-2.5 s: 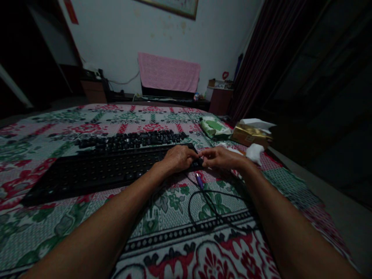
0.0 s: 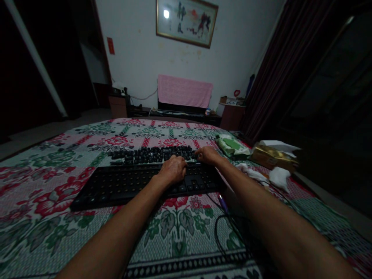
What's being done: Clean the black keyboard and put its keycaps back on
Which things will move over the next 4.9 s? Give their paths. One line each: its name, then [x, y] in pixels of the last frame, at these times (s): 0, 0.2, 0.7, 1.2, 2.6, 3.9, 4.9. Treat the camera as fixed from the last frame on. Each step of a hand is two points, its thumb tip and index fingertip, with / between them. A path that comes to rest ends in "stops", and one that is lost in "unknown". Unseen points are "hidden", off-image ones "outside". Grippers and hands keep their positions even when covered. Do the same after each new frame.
small black keycap: [196, 156] [196, 156] [203, 156] [214, 176] stops
left hand: [185, 168]/[186, 168] [185, 168]/[185, 168] [187, 170]/[189, 169] [203, 179]/[210, 177] [207, 181]/[216, 181] stops
right hand: [200, 159]/[195, 155] [199, 160]/[194, 156] [204, 159]/[204, 156] [219, 181]/[214, 180] [219, 180]/[213, 181] [217, 179]/[215, 180] [218, 179]/[216, 181]

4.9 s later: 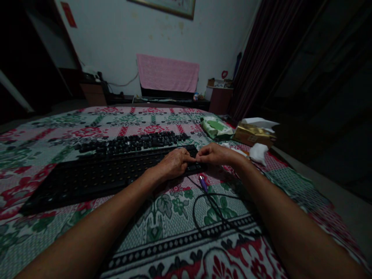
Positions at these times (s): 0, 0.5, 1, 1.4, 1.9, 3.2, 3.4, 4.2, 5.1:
small black keycap: hidden hidden hidden hidden hidden [176, 139] [179, 149] [177, 154] [177, 156]
left hand: [185, 164]/[198, 161] [185, 164]/[198, 162] [185, 164]/[197, 161] [186, 164]/[197, 163] [177, 158]/[186, 158] [168, 151]/[172, 150] [176, 153]/[179, 149] [176, 157]/[179, 152] [174, 160]/[183, 155]
right hand: [198, 161]/[198, 163] [200, 161]/[198, 163] [199, 160]/[198, 163] [198, 161]/[198, 163] [197, 162]/[198, 162] [179, 140]/[177, 140] [182, 148]/[179, 147] [182, 156]/[177, 152] [182, 158]/[175, 154]

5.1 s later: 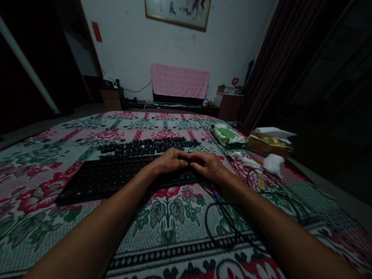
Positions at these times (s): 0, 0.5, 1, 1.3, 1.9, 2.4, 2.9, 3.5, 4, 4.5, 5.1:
small black keycap: [189, 162] [190, 162] [209, 159] [208, 161] [203, 167] stops
left hand: [187, 165]/[195, 161] [190, 166]/[197, 161] [189, 166]/[194, 162] [189, 166]/[193, 163] [195, 169]/[204, 167] [196, 170]/[205, 171] [195, 170]/[204, 171] [197, 171]/[205, 172] [198, 171]/[204, 172] [197, 170]/[205, 172] [194, 168]/[202, 168]
right hand: [194, 164]/[188, 160] [195, 165]/[189, 163] [212, 163]/[209, 161] [211, 165]/[208, 164] [207, 171]/[204, 170] stops

